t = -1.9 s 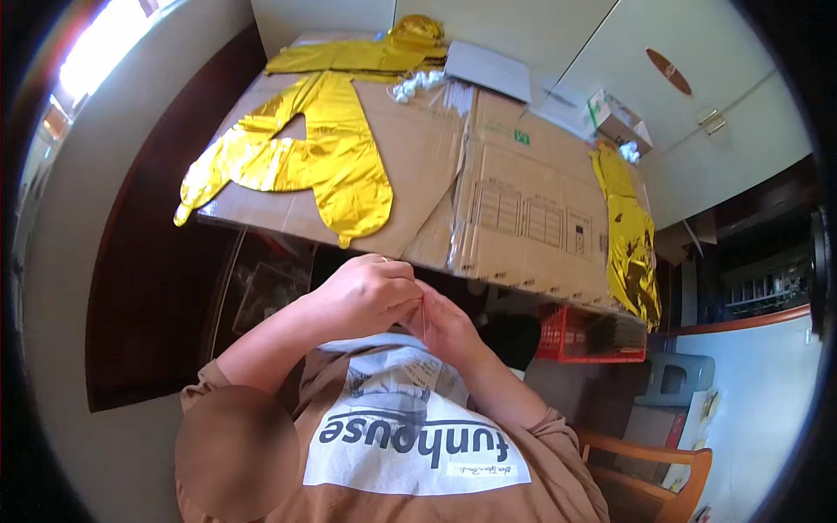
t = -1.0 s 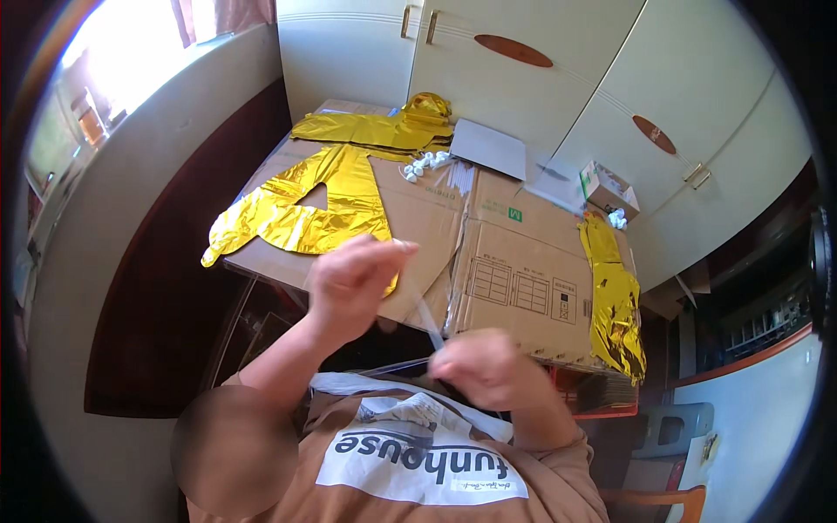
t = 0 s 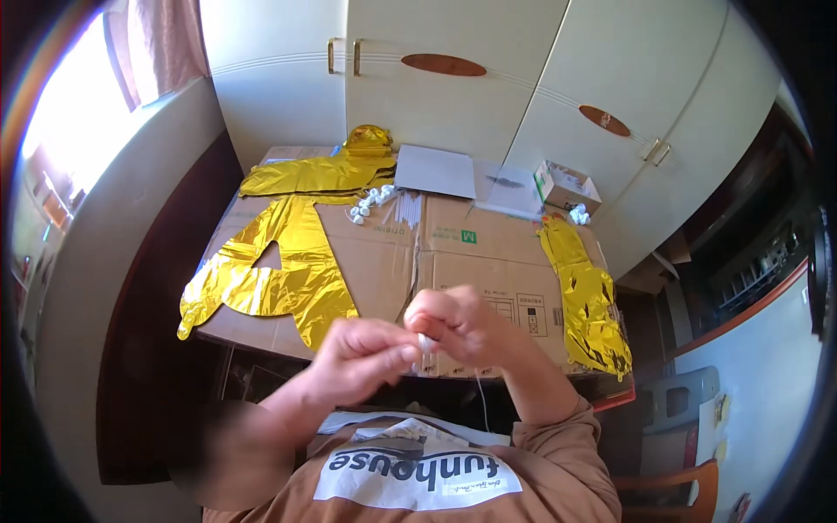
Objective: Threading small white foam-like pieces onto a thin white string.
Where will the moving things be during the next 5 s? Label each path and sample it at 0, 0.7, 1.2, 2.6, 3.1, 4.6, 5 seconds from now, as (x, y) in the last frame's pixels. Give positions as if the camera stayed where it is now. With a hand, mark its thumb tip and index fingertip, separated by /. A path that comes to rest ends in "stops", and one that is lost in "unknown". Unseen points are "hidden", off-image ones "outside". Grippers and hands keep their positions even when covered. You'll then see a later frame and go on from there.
thin white ribbon: (426, 343) (434, 389) (388, 319) hidden (414, 361) (437, 346) (402, 300)
left hand: (417, 362)/(430, 358) (419, 405)/(432, 400) (383, 333)/(393, 325) (426, 386)/(434, 380) (404, 369)/(413, 365) (425, 357)/(436, 356) (392, 307)/(411, 299)
right hand: (414, 317)/(429, 324) (433, 331)/(435, 333) (412, 379)/(416, 376) (444, 332)/(447, 341) (439, 347)/(444, 349) (435, 314)/(438, 319) (412, 338)/(419, 341)

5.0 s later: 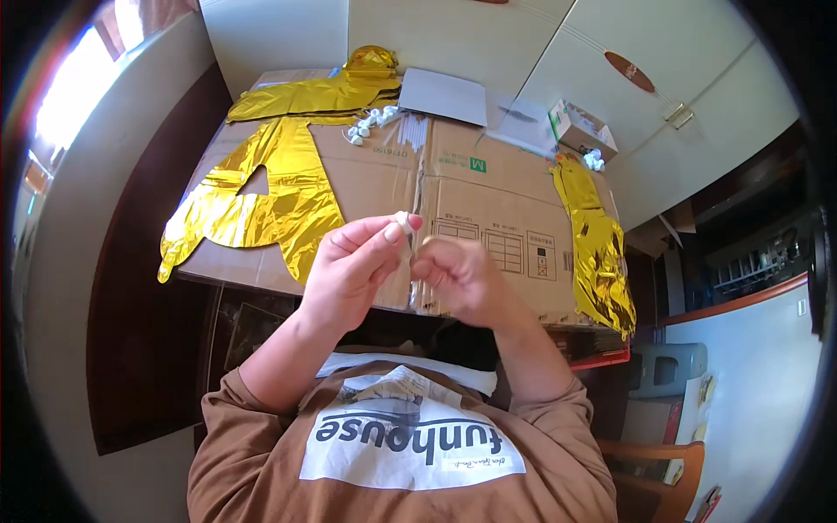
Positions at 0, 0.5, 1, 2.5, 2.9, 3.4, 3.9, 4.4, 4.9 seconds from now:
thin white ribbon: (404, 222) (408, 234) (412, 244) (425, 271) (386, 140) hidden hidden hidden hidden
left hand: (391, 230)/(415, 221) (423, 260)/(437, 257) (405, 253)/(423, 240) (417, 265)/(425, 275) (321, 229)/(324, 232) (309, 283)/(319, 279) (342, 358)/(340, 350) (361, 369)/(359, 364) (364, 351)/(364, 346)
right hand: (415, 269)/(422, 272) (430, 237)/(438, 239) (423, 258)/(427, 250) (427, 277)/(437, 268) (381, 135)/(389, 140) (396, 129)/(401, 139) (408, 371)/(410, 365) (389, 372)/(390, 368) (393, 351)/(395, 348)

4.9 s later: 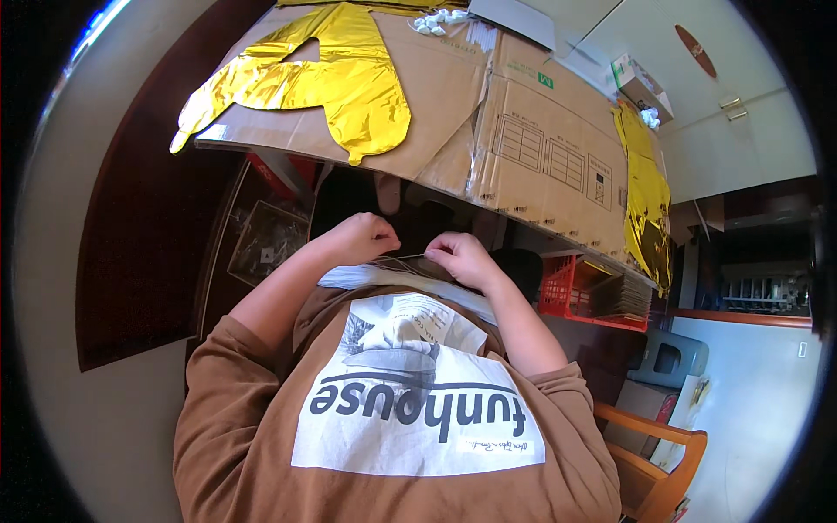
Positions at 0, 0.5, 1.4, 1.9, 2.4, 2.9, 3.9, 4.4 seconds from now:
thin white ribbon: (411, 256) (425, 270) (441, 276) (388, 292) (447, 274) (461, 128) (444, 73) (433, 69)
left hand: (396, 248)/(396, 245) (411, 268)/(414, 265) (417, 301)/(426, 293) (363, 326)/(363, 326) (427, 304)/(432, 308) (438, 132)/(447, 131) (444, 89)/(454, 88) (452, 99)/(466, 103)
right hand: (429, 255)/(430, 253) (437, 268)/(435, 271) (450, 280)/(447, 278) (410, 311)/(405, 313) (476, 193)/(487, 192) (481, 212)/(492, 211) (485, 175)/(494, 179) (495, 146)/(502, 156)

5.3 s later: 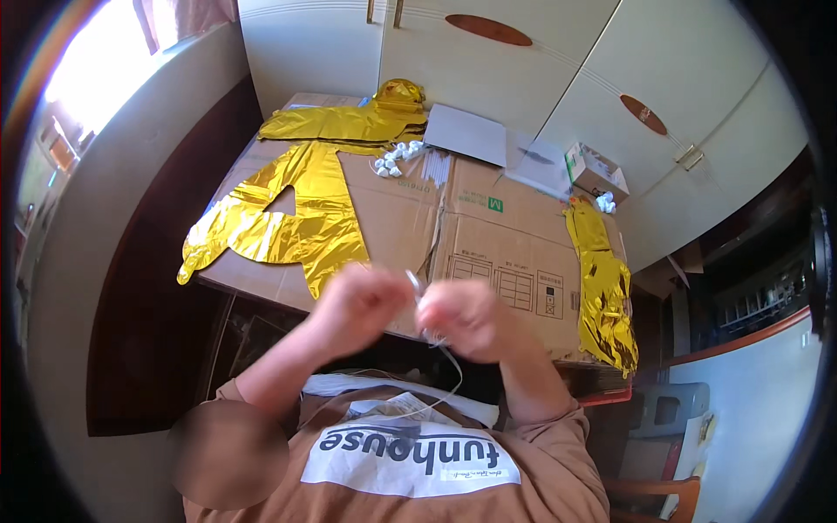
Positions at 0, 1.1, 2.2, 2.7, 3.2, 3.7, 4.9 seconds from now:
thin white ribbon: (415, 282) (393, 258) (409, 285) (423, 302) (417, 301) (420, 299) (408, 383)
left hand: (409, 298)/(412, 293) (391, 275)/(409, 268) (401, 292)/(420, 285) (411, 307)/(427, 306) (404, 300)/(416, 307) (412, 311)/(422, 305) (409, 378)/(411, 385)
right hand: (418, 315)/(430, 319) (414, 320)/(424, 320) (416, 291)/(420, 291) (428, 293)/(438, 304) (456, 301)/(450, 283) (432, 314)/(439, 308) (417, 387)/(420, 379)

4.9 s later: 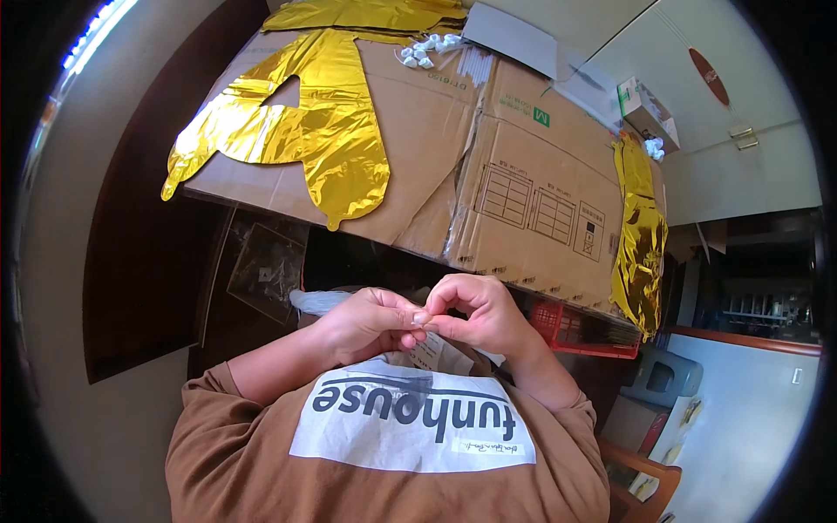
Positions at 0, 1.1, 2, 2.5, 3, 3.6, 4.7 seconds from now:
thin white ribbon: (421, 318) (423, 318) (425, 70) (421, 74) hidden hidden hidden
left hand: (423, 312)/(424, 320) (413, 309)/(419, 316) (357, 111)/(366, 103) (343, 158)/(354, 155) (313, 218)/(325, 213) (369, 296)/(368, 290) (386, 298)/(384, 293)
right hand: (432, 325)/(437, 314) (420, 333)/(434, 315) (429, 75)/(434, 71) (424, 81)/(425, 76) (462, 153)/(461, 143) (401, 302)/(405, 296) (409, 309)/(408, 303)

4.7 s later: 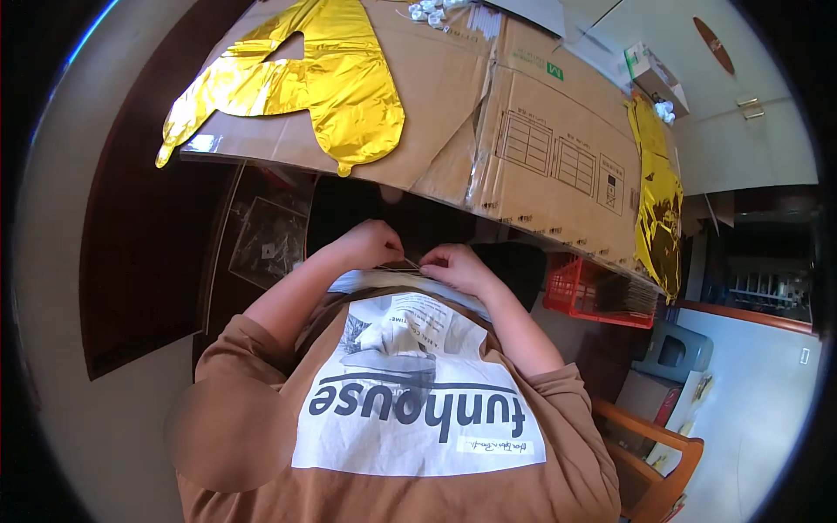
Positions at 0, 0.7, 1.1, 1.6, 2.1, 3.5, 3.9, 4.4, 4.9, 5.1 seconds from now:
thin white ribbon: (412, 263) (432, 244) (427, 234) (464, 221) (455, 291) (423, 145) (464, 127) (403, 72) (452, 136) (501, 186)
left hand: (400, 259)/(397, 255) (423, 251)/(424, 245) (410, 230)/(412, 221) (422, 214)/(425, 210) (428, 360)/(445, 350) (413, 145)/(426, 158) (441, 139)/(447, 137) (377, 57)/(382, 67) (451, 148)/(477, 133) (473, 188)/(481, 189)
right hand: (424, 271)/(423, 265) (441, 244)/(435, 244) (432, 245)/(429, 248) (501, 233)/(505, 225) (481, 201)/(484, 202) (456, 211)/(465, 213) (479, 185)/(484, 193) (443, 220)/(452, 214) (481, 151)/(492, 158) (530, 102)/(531, 113)

